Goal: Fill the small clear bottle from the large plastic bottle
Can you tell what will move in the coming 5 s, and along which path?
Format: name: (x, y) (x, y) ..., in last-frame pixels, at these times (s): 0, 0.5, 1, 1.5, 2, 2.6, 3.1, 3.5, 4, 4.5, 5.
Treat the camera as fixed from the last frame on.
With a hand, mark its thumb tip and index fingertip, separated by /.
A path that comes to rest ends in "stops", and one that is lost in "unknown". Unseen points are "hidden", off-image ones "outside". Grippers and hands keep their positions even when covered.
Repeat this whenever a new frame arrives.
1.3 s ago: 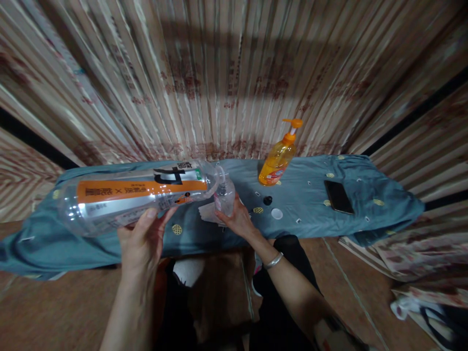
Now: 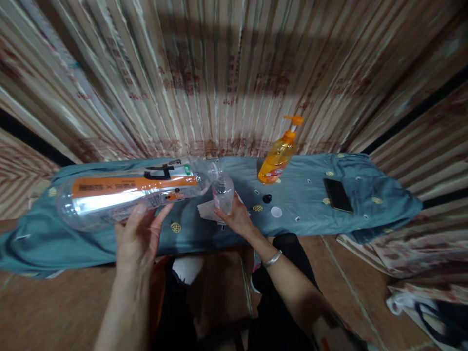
large clear plastic bottle with orange label: (132, 192) (133, 192) (132, 193) (131, 193) (128, 195) (124, 198) (125, 197) stops

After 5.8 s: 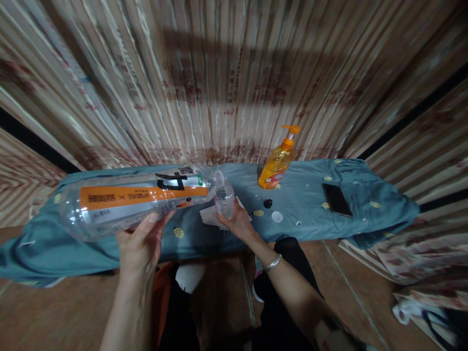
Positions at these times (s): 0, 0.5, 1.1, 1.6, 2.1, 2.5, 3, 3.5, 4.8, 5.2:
left hand: (162, 209)/(146, 197) (162, 209)/(147, 200) (161, 208)/(147, 197) (163, 209)/(149, 206) (161, 209)/(146, 198) (161, 209)/(147, 199) (161, 209)/(147, 197) (162, 209)/(148, 202) (160, 209)/(148, 204) (163, 210)/(149, 207)

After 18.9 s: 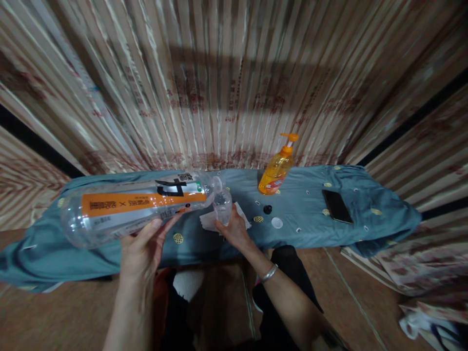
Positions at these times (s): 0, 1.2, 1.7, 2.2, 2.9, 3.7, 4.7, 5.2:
right hand: (216, 220)/(223, 202) (216, 221)/(224, 202) (216, 221)/(225, 203) (215, 220)/(225, 202) (215, 221)/(225, 202) (215, 221)/(226, 202) (214, 222)/(232, 196) (213, 220)/(227, 194)

